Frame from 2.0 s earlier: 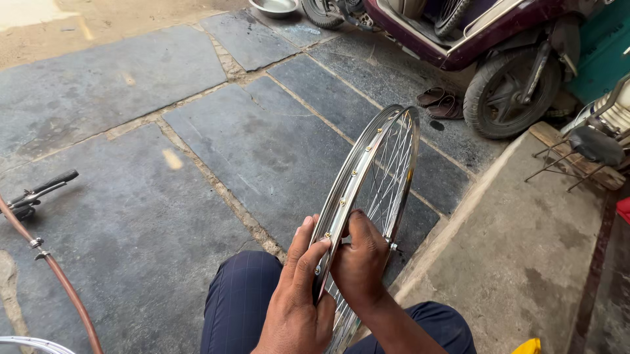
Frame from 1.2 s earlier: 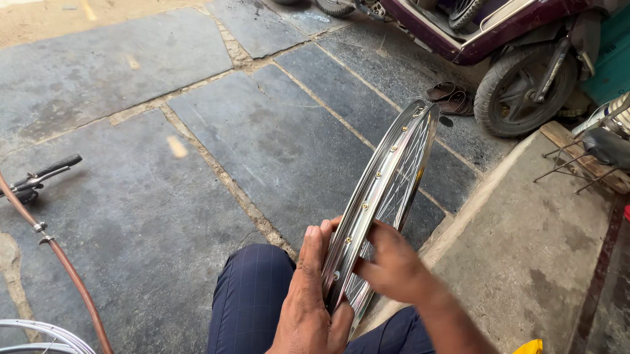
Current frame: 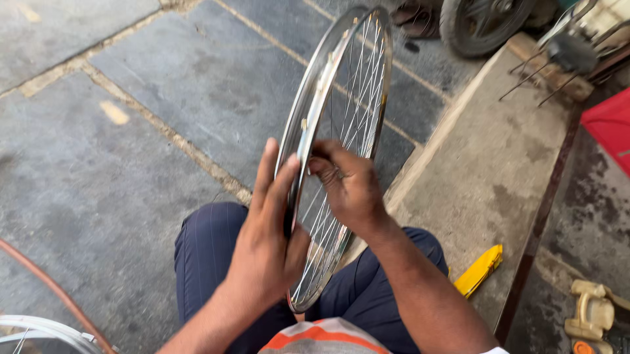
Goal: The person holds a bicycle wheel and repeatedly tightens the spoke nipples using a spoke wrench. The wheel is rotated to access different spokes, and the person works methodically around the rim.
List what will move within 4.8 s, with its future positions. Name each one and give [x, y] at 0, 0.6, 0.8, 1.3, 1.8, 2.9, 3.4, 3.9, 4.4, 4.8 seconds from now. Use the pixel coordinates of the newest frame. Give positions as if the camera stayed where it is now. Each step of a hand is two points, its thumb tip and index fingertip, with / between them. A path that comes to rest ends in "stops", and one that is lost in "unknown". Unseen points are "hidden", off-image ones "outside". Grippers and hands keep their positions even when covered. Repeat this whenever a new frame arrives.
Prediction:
chrome spoked bicycle wheel: [335, 148] [333, 174] [340, 175] [320, 163] [321, 125] [347, 110] [351, 120] [358, 127] [352, 123] [367, 121]
small metal spoke wrench: [320, 170] [318, 155] [320, 157] [323, 156] [326, 163] [342, 171] [350, 171] [356, 171] [359, 152] [353, 157]
left hand: [288, 228]/[288, 164] [287, 217]/[296, 154] [291, 218]/[296, 158] [300, 215]/[290, 165] [283, 221]/[254, 153] [302, 242]/[290, 166] [302, 241]/[295, 165] [311, 234]/[292, 179] [302, 220]/[304, 193] [320, 199]/[323, 172]
right hand: [316, 164]/[309, 156] [305, 164]/[324, 146] [300, 134]/[316, 114] [303, 134]/[317, 123] [293, 146]/[328, 143] [314, 148]/[335, 162] [325, 157]/[335, 137] [327, 170]/[335, 157] [353, 148]/[364, 140] [338, 162]/[325, 156]

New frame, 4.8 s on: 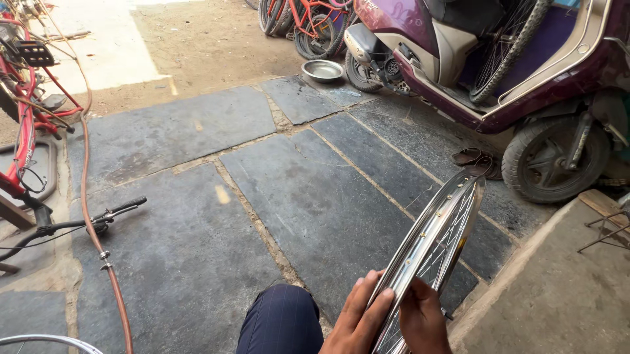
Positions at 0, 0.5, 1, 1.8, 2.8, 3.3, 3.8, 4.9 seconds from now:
chrome spoked bicycle wheel: [431, 256] [431, 258] [424, 245] [424, 245] [423, 251] [427, 253] [423, 257] [421, 251]
small metal spoke wrench: [416, 284] [409, 289] [403, 292] hidden hidden hidden hidden hidden
left hand: [381, 317]/[387, 291] [385, 323]/[390, 284] [384, 314]/[383, 281] [380, 308]/[379, 279] [377, 315]/[381, 279] [356, 325]/[379, 279] [351, 326]/[374, 278] [363, 323]/[368, 295]
right hand: [400, 285]/[388, 277] [388, 274]/[386, 265] [389, 279]/[400, 267] [392, 279]/[396, 259] [372, 275]/[389, 265] [369, 273]/[370, 262] [379, 284]/[379, 265] [388, 294]/[377, 286]

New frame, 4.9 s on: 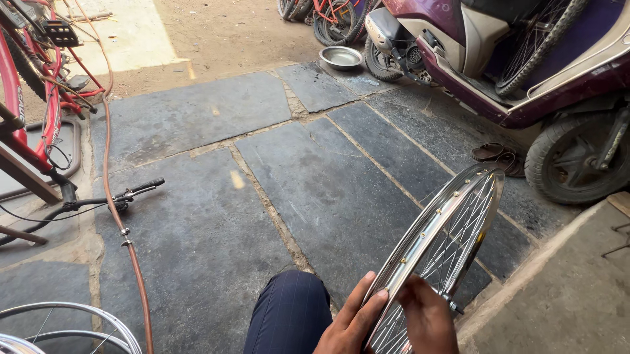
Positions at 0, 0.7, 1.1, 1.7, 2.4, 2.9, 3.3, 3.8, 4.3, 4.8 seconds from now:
chrome spoked bicycle wheel: [438, 251] [430, 256] [442, 258] [433, 257] [440, 260] [441, 255] [444, 259] [444, 266] [443, 260] [443, 256]
small metal spoke wrench: hidden [401, 293] [401, 292] [402, 291] [402, 296] [403, 299] [409, 299] [413, 295] [418, 291] [424, 300]
left hand: [376, 319]/[382, 292] [365, 324]/[388, 276] [373, 337]/[396, 284] [362, 327]/[384, 280] [376, 338]/[389, 297] [371, 331]/[395, 275] [370, 324]/[397, 276] [374, 336]/[385, 282] [374, 339]/[391, 284] [379, 341]/[397, 290]
right hand: [401, 293]/[390, 284] [390, 289]/[399, 276] [388, 280]/[390, 270] [386, 279]/[403, 285] [399, 294]/[396, 281] [405, 282]/[401, 269] [393, 284]/[406, 277] [390, 275]/[387, 257] [396, 273]/[412, 272] [398, 289]/[412, 272]

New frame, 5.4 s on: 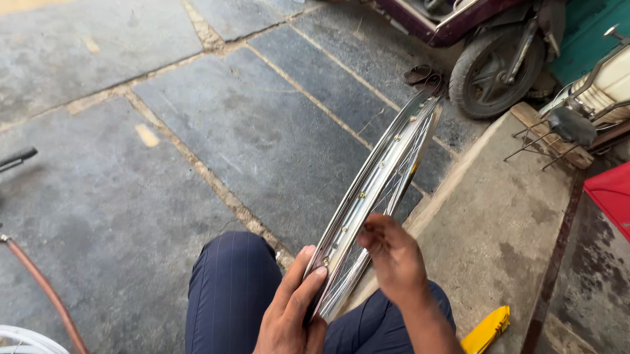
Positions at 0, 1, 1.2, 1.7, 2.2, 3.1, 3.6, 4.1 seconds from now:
small metal spoke wrench: [367, 232] [382, 243] [377, 231] [361, 250] [361, 239] [353, 249] [386, 234] hidden
left hand: [312, 311]/[322, 271] [326, 307]/[342, 250] [322, 308]/[332, 262] [315, 311]/[325, 261] [320, 307]/[332, 256] [319, 304]/[329, 254] [322, 297]/[319, 238] [327, 313]/[340, 261]
right hand: [364, 235]/[359, 217] [361, 232]/[367, 225] [370, 225]/[366, 222] [334, 246]/[344, 229] [341, 258]/[331, 234] [330, 232]/[345, 226] [388, 220]/[394, 219] [364, 239]/[345, 229]

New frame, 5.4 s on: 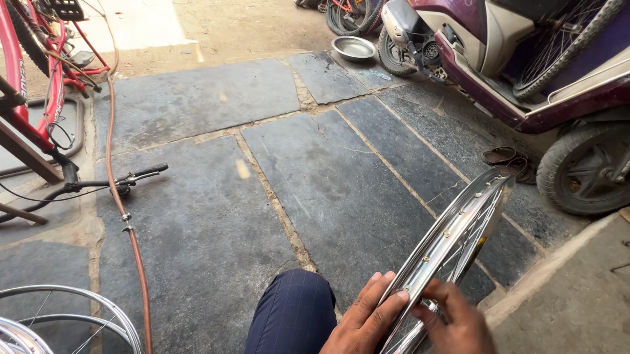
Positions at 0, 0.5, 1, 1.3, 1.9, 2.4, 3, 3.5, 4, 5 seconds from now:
chrome spoked bicycle wheel: [448, 251] [455, 261] [449, 260] [453, 257] [454, 259] [458, 260] [456, 260] [449, 262] [440, 264] [431, 259]
small metal spoke wrench: [429, 305] [436, 311] [440, 306] [439, 308] [454, 303] [441, 313] [445, 314] [461, 280] [431, 299] hidden
left hand: [395, 322]/[402, 295] [399, 328]/[409, 301] [381, 353]/[389, 276] outside/[395, 282] outside/[398, 285] outside/[398, 287] outside/[396, 285] outside/[387, 289] outside/[369, 304] [387, 334]/[387, 302]
right hand: [413, 305]/[416, 283] [410, 297]/[426, 273] [416, 311]/[403, 284] [411, 274]/[432, 300] [436, 308]/[419, 288] [410, 282]/[430, 288] [411, 282]/[431, 292] [461, 281]/[470, 279] [423, 295]/[415, 280] [392, 304]/[405, 276]

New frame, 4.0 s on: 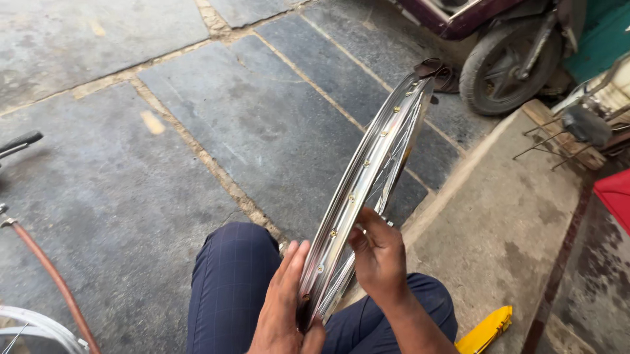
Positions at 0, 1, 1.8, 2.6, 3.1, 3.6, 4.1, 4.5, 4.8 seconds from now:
chrome spoked bicycle wheel: [366, 192] [357, 189] [360, 179] [358, 183] [356, 182] [360, 187] [360, 185] [363, 178] [365, 190]
small metal spoke wrench: [360, 229] hidden [344, 243] [351, 233] [348, 242] [352, 241] [355, 239] [348, 239] [370, 228]
left hand: [308, 314]/[299, 250] [323, 273]/[318, 243] [313, 296]/[320, 239] [315, 297]/[297, 222] [310, 299]/[296, 222] [314, 302]/[300, 227] [315, 297]/[295, 225] [310, 297]/[300, 224] [315, 299]/[305, 238]
right hand: [352, 227]/[344, 213] [328, 241]/[337, 210] [325, 232]/[333, 217] [332, 245]/[318, 230] [328, 242]/[333, 218] [320, 233]/[321, 217] [330, 244]/[325, 218] [322, 229]/[337, 225] [374, 222]/[382, 216]

